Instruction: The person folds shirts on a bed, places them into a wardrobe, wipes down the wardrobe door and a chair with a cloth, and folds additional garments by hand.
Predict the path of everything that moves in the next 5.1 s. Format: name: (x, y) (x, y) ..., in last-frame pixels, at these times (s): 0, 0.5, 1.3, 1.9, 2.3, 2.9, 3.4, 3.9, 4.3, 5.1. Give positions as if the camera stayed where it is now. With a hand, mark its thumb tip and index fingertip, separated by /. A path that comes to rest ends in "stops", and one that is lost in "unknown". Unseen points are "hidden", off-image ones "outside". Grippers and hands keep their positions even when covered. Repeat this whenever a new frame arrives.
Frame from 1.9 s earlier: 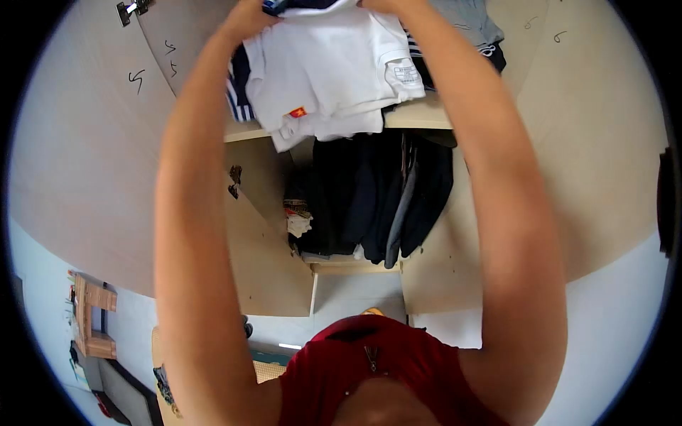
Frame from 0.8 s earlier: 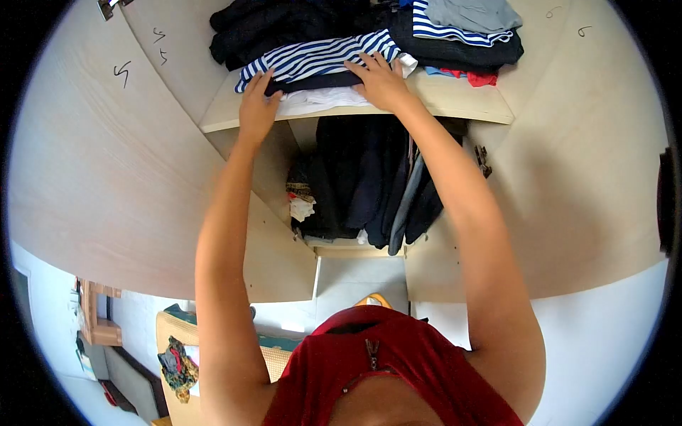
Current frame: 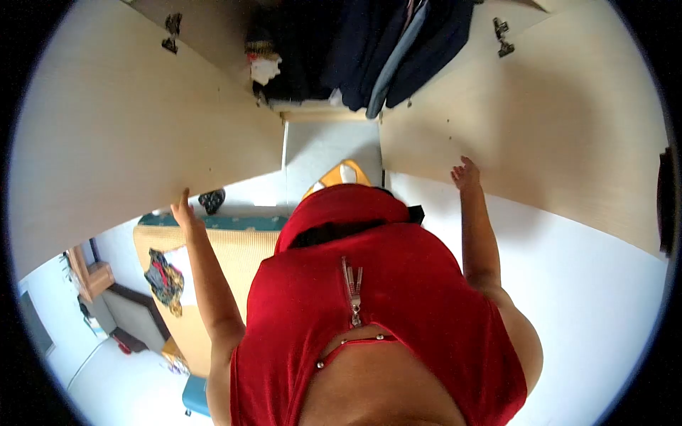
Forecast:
wardrobe door marked 5 with long handle: (117, 117) (134, 111) (276, 27) (296, 65) (274, 54) stops
wardrobe door marked 6 with round ornament: (554, 117) (529, 120) (528, 149) (534, 114) (435, 49) (419, 42) (416, 49) stops
left hand: (186, 189)/(174, 189) (209, 183)/(211, 185) (298, 33)/(304, 40) (281, 11)/(304, 14) (267, 159)/(276, 153) (290, 277)/(291, 274) (299, 293)/(300, 291) (258, 293)/(258, 291) (240, 314)/(241, 311) (148, 292)/(151, 288)
right hand: (461, 155)/(460, 158) (482, 174)/(490, 174) (482, 175)/(487, 176) (425, 171)/(429, 169) (364, 117)/(369, 107) (338, 53)/(345, 41) (342, 48)/(346, 38) (348, 79)/(352, 66) (283, 182)/(283, 168) (288, 265)/(291, 259)

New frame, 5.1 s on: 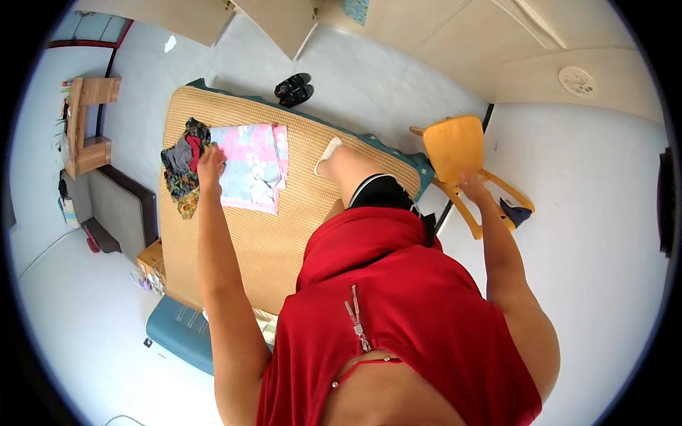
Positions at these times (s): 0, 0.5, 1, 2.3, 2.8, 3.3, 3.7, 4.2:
cream wardrobe door with long handle: (416, 16) (416, 16) (416, 16) outside outside outside outside (470, 46)
left hand: (214, 148)/(216, 147) (166, 5)/(167, 5) unknown
right hand: (457, 181)/(459, 176) (388, 140)/(388, 131) (414, 205)/(418, 206) unknown

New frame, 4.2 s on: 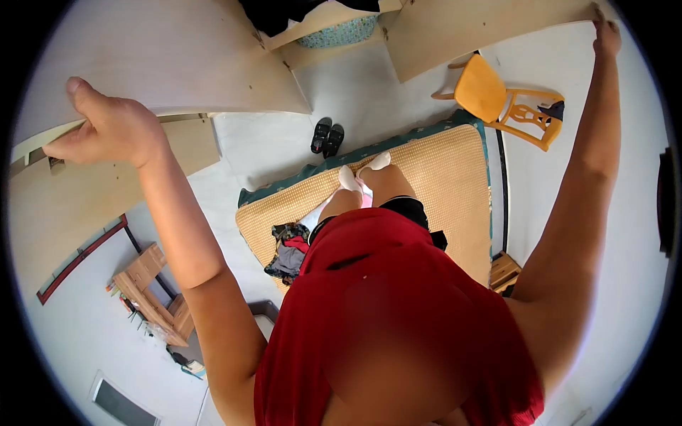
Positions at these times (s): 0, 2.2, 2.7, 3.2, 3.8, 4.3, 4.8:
cream wardrobe door with long handle: (160, 59) hidden hidden hidden outside outside outside
cream wardrobe door with long handle: (469, 27) hidden hidden hidden (447, 7) (444, 8) outside

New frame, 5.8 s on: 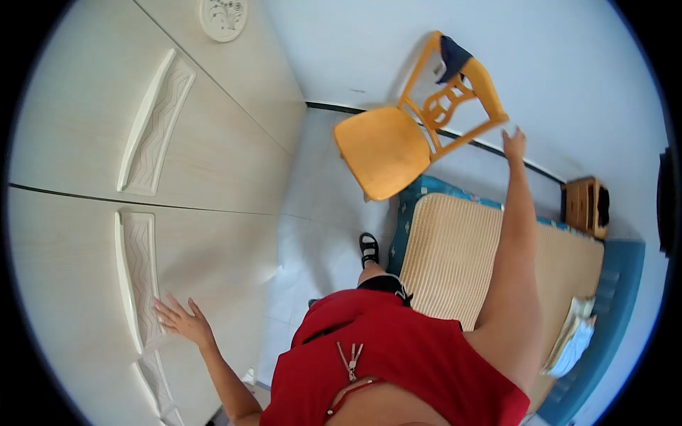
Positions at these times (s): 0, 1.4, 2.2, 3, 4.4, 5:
yellow wooden chair: (410, 135) (361, 139) (345, 150) (315, 160) stops
dark blue cloth: (452, 59) (452, 59) (401, 122) (257, 238) hidden (138, 34)
left hand: (185, 300)/(164, 293) (311, 226)/(302, 204) (381, 194)/(375, 171) (221, 255)/(238, 238) (101, 340)/(89, 349) (92, 328)/(83, 349)
right hand: (501, 130)/(517, 126) (391, 167)/(405, 170) (400, 121)/(408, 110) (233, 252)/(217, 218) unknown

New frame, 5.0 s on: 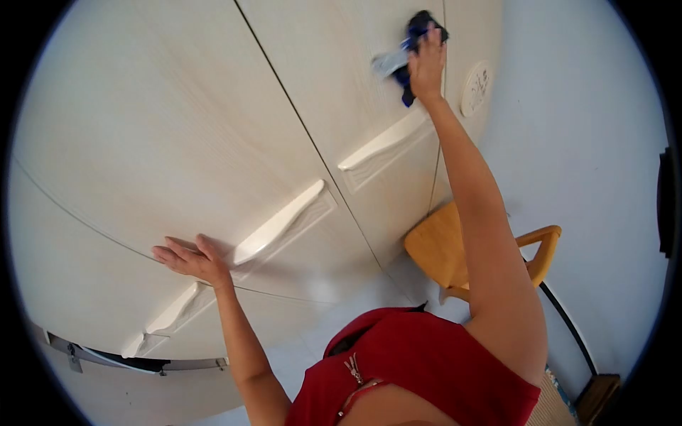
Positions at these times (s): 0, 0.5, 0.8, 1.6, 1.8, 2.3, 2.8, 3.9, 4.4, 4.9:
yellow wooden chair: (453, 250) (453, 250) (453, 250) (453, 250) (453, 250) (453, 250) (447, 276) (458, 273) (439, 296) (414, 322)
dark blue cloth: (418, 53) (347, 147) (403, 124) (352, 211) (372, 194) (299, 262) (471, 276) (530, 286) (492, 323) (442, 360)
right hand: (408, 57)/(416, 39) (345, 172)/(342, 146) (403, 138)/(403, 123) (351, 226)/(353, 221) (364, 209)/(369, 192) (310, 265)/(303, 261) (482, 275)/(477, 267) (535, 274)/(526, 270) unknown

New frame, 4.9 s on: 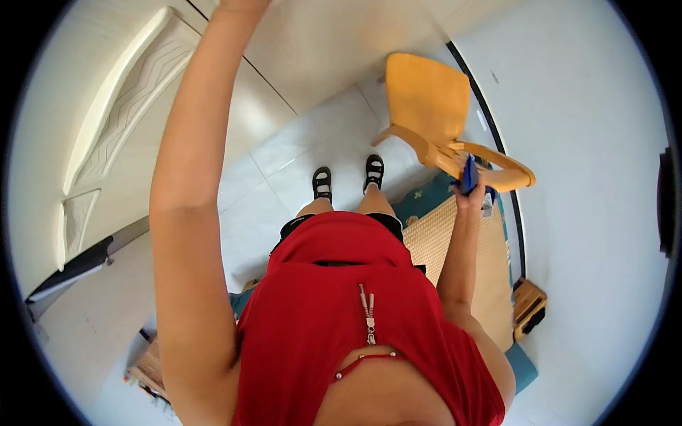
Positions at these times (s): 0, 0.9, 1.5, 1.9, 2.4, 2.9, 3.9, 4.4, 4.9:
yellow wooden chair: (439, 128) (421, 162) (380, 178) (342, 197) (297, 224) (294, 229) (234, 266) (224, 273) (225, 280)
dark blue cloth: (471, 179) (503, 237) (441, 242) (389, 268) (332, 298) (324, 305) (251, 334) (240, 337) (235, 346)
left hand: outside (409, 215)/(424, 203) (332, 243)/(361, 235) (273, 268)/(300, 261) (234, 288)/(253, 284) (234, 294)/(248, 289) (182, 325)/(196, 324) (180, 330)/(189, 327) (174, 326)/(186, 325)
right hand: (476, 174)/(468, 167) (497, 232)/(500, 230) (441, 253)/(444, 252) (384, 278)/(390, 277) (330, 303)/(340, 305) (322, 309)/(333, 310) (248, 338)/(252, 337) (242, 341)/(246, 340) (236, 352)/(242, 351)

